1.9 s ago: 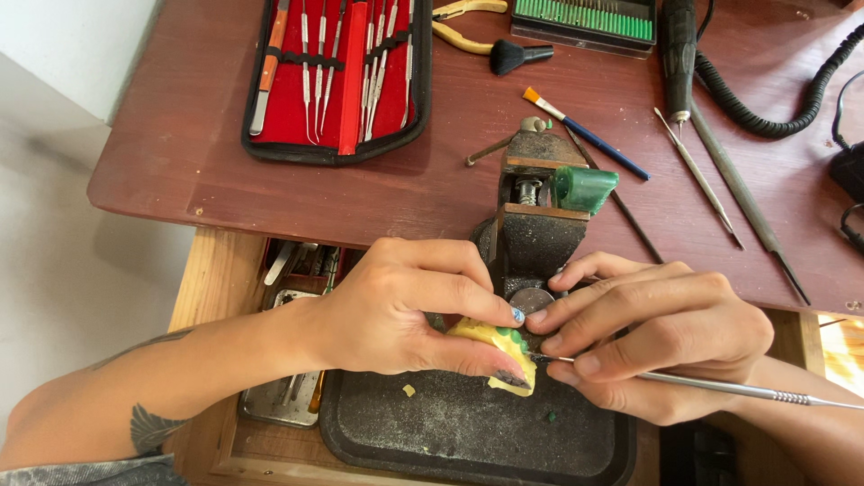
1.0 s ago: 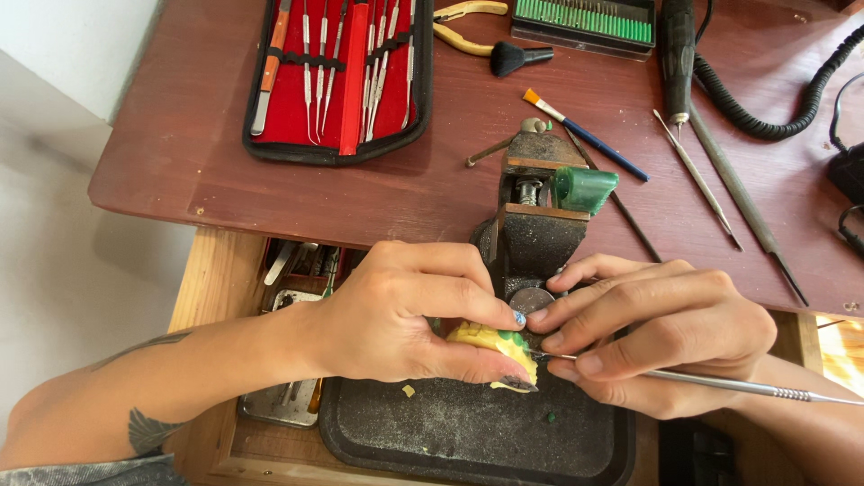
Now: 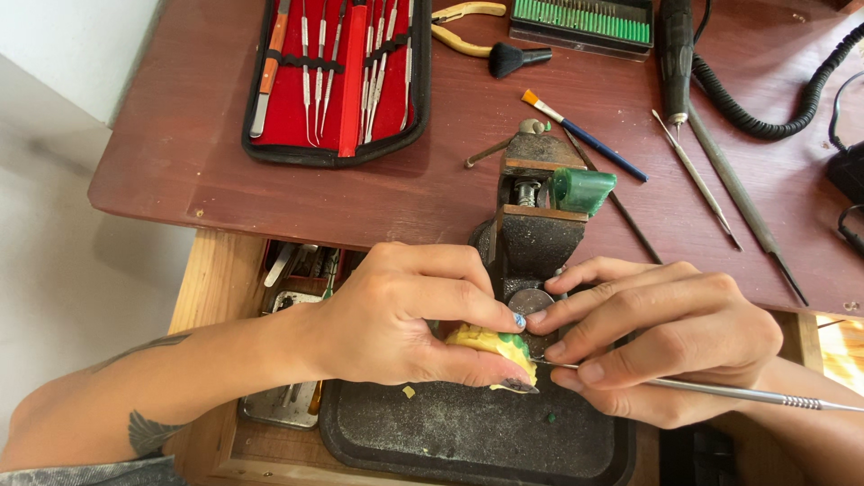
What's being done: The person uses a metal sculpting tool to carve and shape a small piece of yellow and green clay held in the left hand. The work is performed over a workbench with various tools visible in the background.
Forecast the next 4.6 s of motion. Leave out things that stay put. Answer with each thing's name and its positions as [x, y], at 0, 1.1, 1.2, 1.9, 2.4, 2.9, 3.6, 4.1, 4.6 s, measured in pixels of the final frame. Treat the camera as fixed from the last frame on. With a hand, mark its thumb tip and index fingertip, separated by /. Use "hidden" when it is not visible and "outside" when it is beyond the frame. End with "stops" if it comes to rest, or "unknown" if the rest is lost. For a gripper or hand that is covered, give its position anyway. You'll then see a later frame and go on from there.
metal sculpting tool: [705, 389] [714, 383] [714, 383] [715, 384] [715, 384] [715, 389] [716, 390] [716, 389] [722, 364]
left hand: [513, 373]/[512, 328] [518, 377]/[521, 328] [519, 378]/[521, 328] [522, 377]/[522, 331] [519, 378]/[522, 331] [521, 376]/[520, 330] [519, 378]/[522, 331] [522, 380]/[520, 330] [502, 357]/[518, 315]
right hand: [572, 387]/[591, 387] [603, 391]/[592, 385] [601, 391]/[594, 385] [599, 392]/[591, 381] [595, 391]/[591, 386] [599, 394]/[592, 387] [599, 396]/[592, 389] [599, 396]/[592, 389] [571, 375]/[603, 368]

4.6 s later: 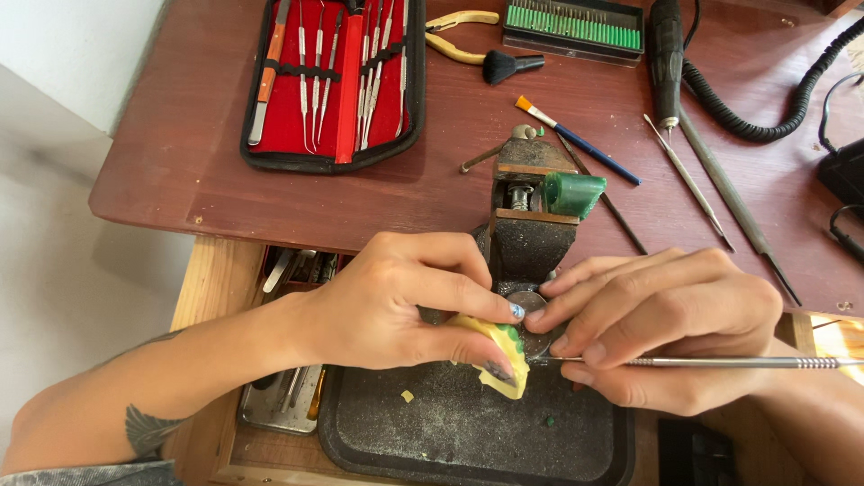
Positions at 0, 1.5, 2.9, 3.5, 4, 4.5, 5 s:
metal sculpting tool: [710, 362] [674, 341] [675, 331] [677, 341] stops
left hand: [496, 357]/[512, 316] [486, 342]/[509, 313] stops
right hand: [564, 374]/[595, 367] [580, 368]/[567, 365] stops

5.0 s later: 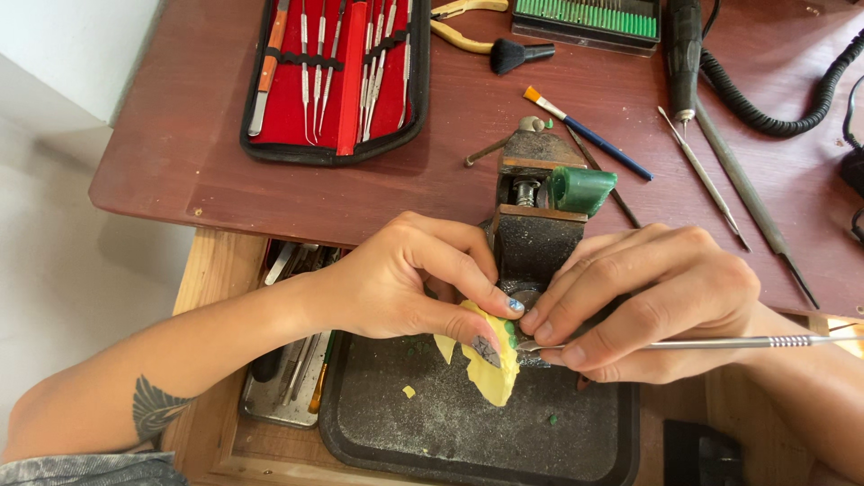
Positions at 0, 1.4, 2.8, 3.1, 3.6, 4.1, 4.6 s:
metal sculpting tool: [693, 344] [693, 339] [696, 370] [696, 385] [701, 397] [703, 395] [700, 389]
right hand: [582, 376]/[568, 368] [586, 372]/[578, 365] [591, 380]/[577, 376] [594, 377]/[576, 376] [594, 387]/[583, 389] [596, 385]/[582, 383] [596, 386]/[577, 379]

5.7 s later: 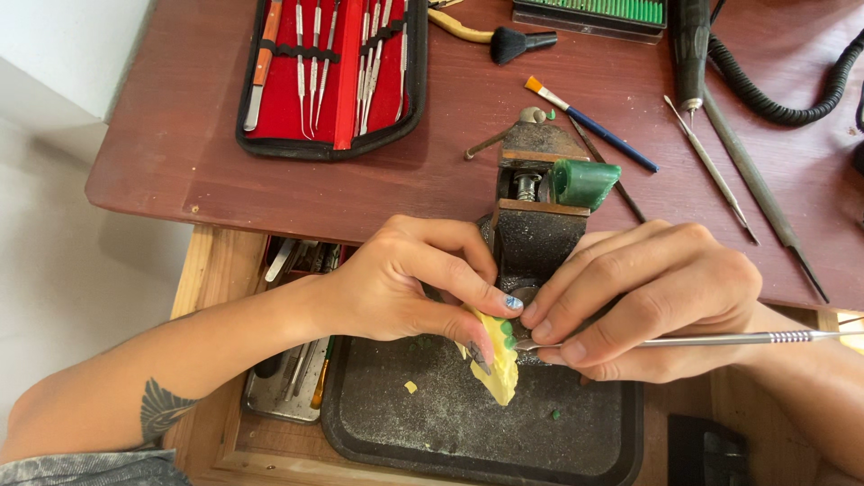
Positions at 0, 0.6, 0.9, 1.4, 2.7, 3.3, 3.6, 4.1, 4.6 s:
yellow dental mold with green wax: [495, 354] [495, 354] [495, 355] [496, 355] [497, 356] [496, 357] [497, 343] [497, 335] [507, 358]
metal sculpting tool: [694, 340] [700, 343] [695, 339] [695, 334] [694, 337] [694, 338] [727, 315] [690, 313] [743, 346]
left hand: [483, 341]/[509, 305] [482, 341]/[509, 305] [482, 339]/[510, 307] [482, 341]/[509, 305] [483, 339]/[509, 307] [483, 341]/[509, 308] [486, 330]/[512, 298] [479, 329]/[512, 291] [481, 363]/[507, 330]
right hand: [576, 370]/[567, 363] [581, 371]/[574, 367] [581, 373]/[567, 366] [572, 367]/[571, 365] [585, 371]/[573, 367] [572, 374]/[567, 364] [575, 350]/[588, 341] [569, 333]/[603, 325] [599, 364]/[640, 349]

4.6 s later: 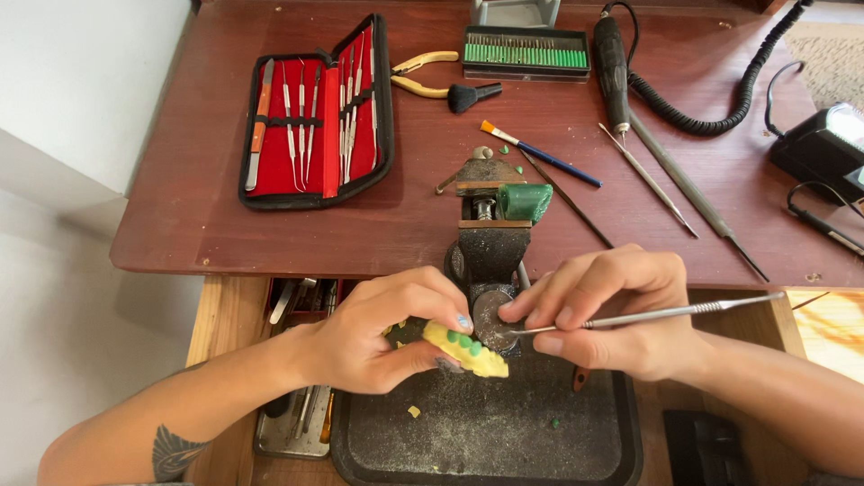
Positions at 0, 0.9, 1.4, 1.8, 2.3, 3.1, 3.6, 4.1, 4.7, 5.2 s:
yellow dental mold with green wax: [466, 350] [480, 296] [482, 295] [482, 295] [483, 296] [409, 330] [441, 332] [438, 344] [442, 335] [443, 336]
metal sculpting tool: [645, 316] [638, 361] [631, 362] [632, 360] [629, 365] [651, 279] [629, 320] [611, 340] [604, 332] [603, 332]
left hand: [444, 356]/[465, 328] [461, 330]/[457, 315] [457, 329]/[456, 318] [459, 327]/[455, 320] [453, 331]/[455, 321] [427, 433]/[416, 279] [470, 353]/[482, 299] [447, 328]/[455, 320] [451, 325]/[467, 305] [460, 325]/[470, 302]
right hand: [544, 349]/[571, 330] [523, 340]/[535, 334] [522, 340]/[529, 339] [518, 337]/[530, 335] [512, 334]/[530, 335] [572, 284]/[600, 277] [538, 332]/[564, 323] [512, 366]/[536, 352] [511, 361]/[536, 343] [514, 362]/[536, 341]

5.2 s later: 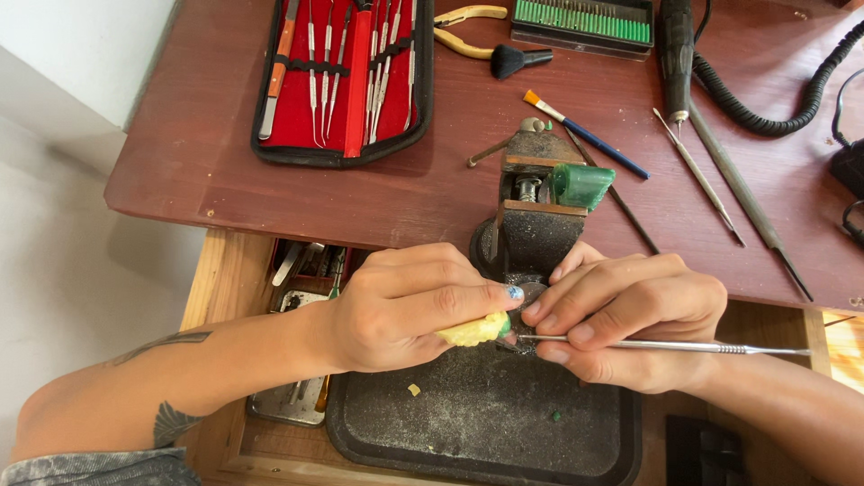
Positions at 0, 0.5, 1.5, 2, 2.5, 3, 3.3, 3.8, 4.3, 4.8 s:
left hand: [494, 318]/[510, 295] [492, 322]/[511, 298] [493, 320]/[510, 293] [493, 318]/[512, 294] [491, 320]/[510, 296] [495, 318]/[513, 293] [484, 319]/[511, 294] [473, 313]/[512, 294] stops

